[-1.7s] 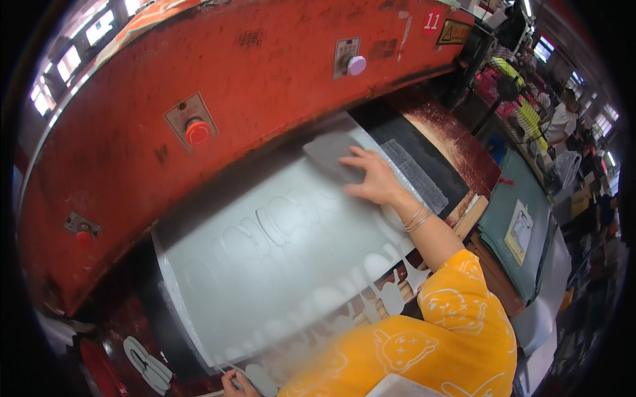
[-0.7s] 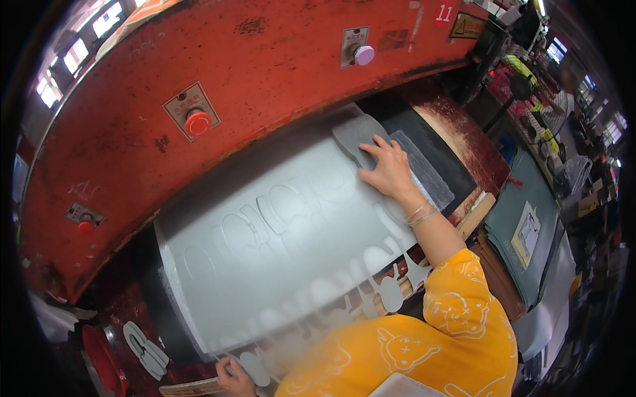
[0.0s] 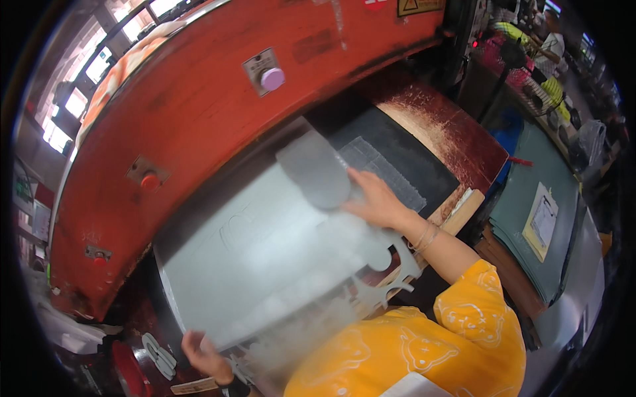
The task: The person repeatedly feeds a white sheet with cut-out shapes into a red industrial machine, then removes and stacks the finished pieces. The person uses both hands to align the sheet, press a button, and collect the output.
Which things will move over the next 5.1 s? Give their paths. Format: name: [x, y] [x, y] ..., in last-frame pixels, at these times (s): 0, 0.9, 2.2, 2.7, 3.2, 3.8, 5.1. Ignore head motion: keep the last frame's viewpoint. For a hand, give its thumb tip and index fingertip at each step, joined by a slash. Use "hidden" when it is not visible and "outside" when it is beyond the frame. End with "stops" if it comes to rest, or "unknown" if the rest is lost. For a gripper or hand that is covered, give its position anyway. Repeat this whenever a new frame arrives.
dark gray sole-shaped cutting die: [315, 171] [303, 174] [309, 171] [307, 171] [305, 172] [309, 170] [306, 155]
pale gray sheet with cut-outs: [268, 250] [255, 257] stops
left hand: [207, 336]/[192, 327] [297, 236]/[279, 206] [310, 223]/[291, 202] [296, 229]/[285, 206] [295, 230]/[282, 208] [323, 215]/[299, 200] [337, 204]/[309, 186]
right hand: [341, 207]/[345, 167] [329, 215]/[330, 175] [358, 204]/[342, 181] [352, 218]/[343, 189] [350, 222]/[342, 191] [364, 208]/[350, 180] [312, 179]/[316, 149]

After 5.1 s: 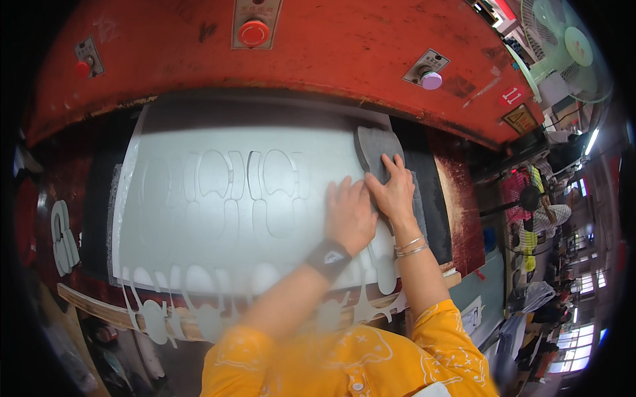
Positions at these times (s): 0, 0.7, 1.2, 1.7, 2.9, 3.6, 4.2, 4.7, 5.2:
dark gray sole-shaped cutting die: [382, 157] [384, 161] [393, 164] [397, 165] [433, 219] stops
pale gray sheet with cut-outs: [253, 213] [253, 213] [253, 213] [253, 213] [265, 214] [254, 247] [292, 230] [323, 245] [323, 245]
left hand: [373, 214]/[364, 183] [357, 211]/[353, 183] [332, 208]/[334, 189] [338, 203]/[340, 182] [120, 264]/[113, 248] [227, 299]/[234, 287] [330, 260]/[345, 237] [305, 284]/[340, 259] [317, 221]/[316, 233]
right hand: [368, 177]/[386, 157] [372, 201]/[389, 173] [362, 233]/[376, 204] [379, 203]/[397, 174] [404, 275]/[411, 254] [395, 259]/[396, 239] [353, 305]/[355, 295] [329, 334]/[325, 328] [329, 276]/[335, 262]

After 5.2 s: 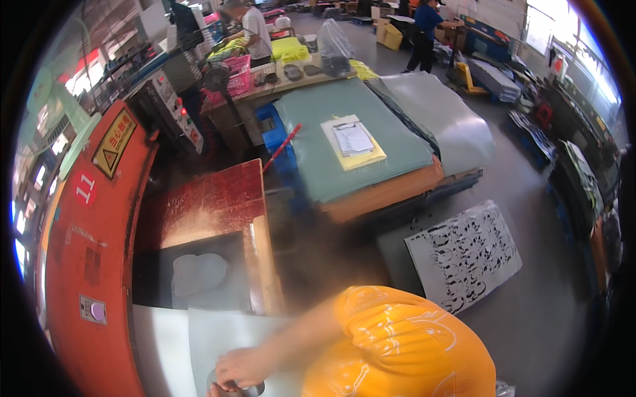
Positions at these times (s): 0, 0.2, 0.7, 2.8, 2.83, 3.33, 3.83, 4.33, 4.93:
bunch of gray U-shaped cut pieces: hidden hidden hidden [197, 361] [197, 362] outside outside outside outside
left hand: [214, 384]/[225, 381] [196, 392]/[204, 389] outside [202, 373]/[176, 370] [199, 374]/[175, 369] outside outside/[289, 395] outside/[289, 395] outside
right hand: [245, 386]/[232, 384] [253, 391]/[238, 389] [251, 393]/[232, 389] [227, 382]/[222, 375] [227, 383]/[222, 376] [221, 376]/[214, 369] [245, 367]/[236, 368] [241, 366]/[237, 367] outside

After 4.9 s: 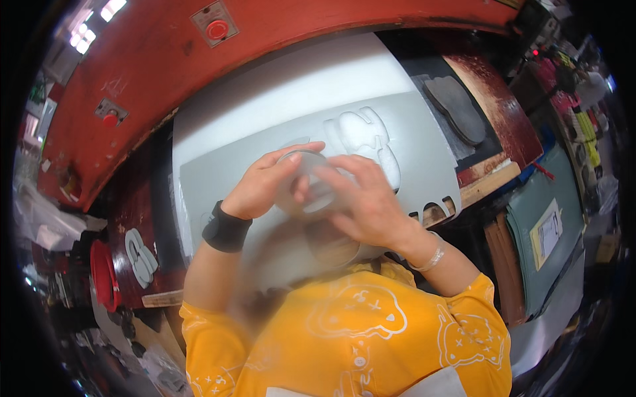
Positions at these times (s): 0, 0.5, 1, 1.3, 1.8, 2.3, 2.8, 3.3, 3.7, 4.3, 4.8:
bunch of gray U-shaped cut pieces: [306, 179] [246, 111] [265, 221] [276, 234] [249, 223] [149, 136] [223, 244] [107, 158] [67, 134] [112, 186] [108, 232]
left hand: [297, 152]/[319, 147] [214, 68]/[244, 68] [260, 245]/[270, 208] [297, 284]/[302, 251] [228, 205]/[258, 194] [126, 149]/[145, 116] [244, 297]/[252, 271] [72, 147]/[91, 124] [41, 133]/[53, 117] [80, 179]/[121, 139] [99, 228]/[104, 217]
right hand: [343, 195]/[329, 183] [359, 231]/[344, 228] [331, 273]/[330, 254] [314, 268]/[311, 256] [285, 258]/[272, 248] [302, 259]/[281, 254] [305, 258]/[285, 252] [309, 258]/[287, 252] [308, 257]/[288, 253] [214, 190]/[198, 129] [304, 167]/[289, 146]

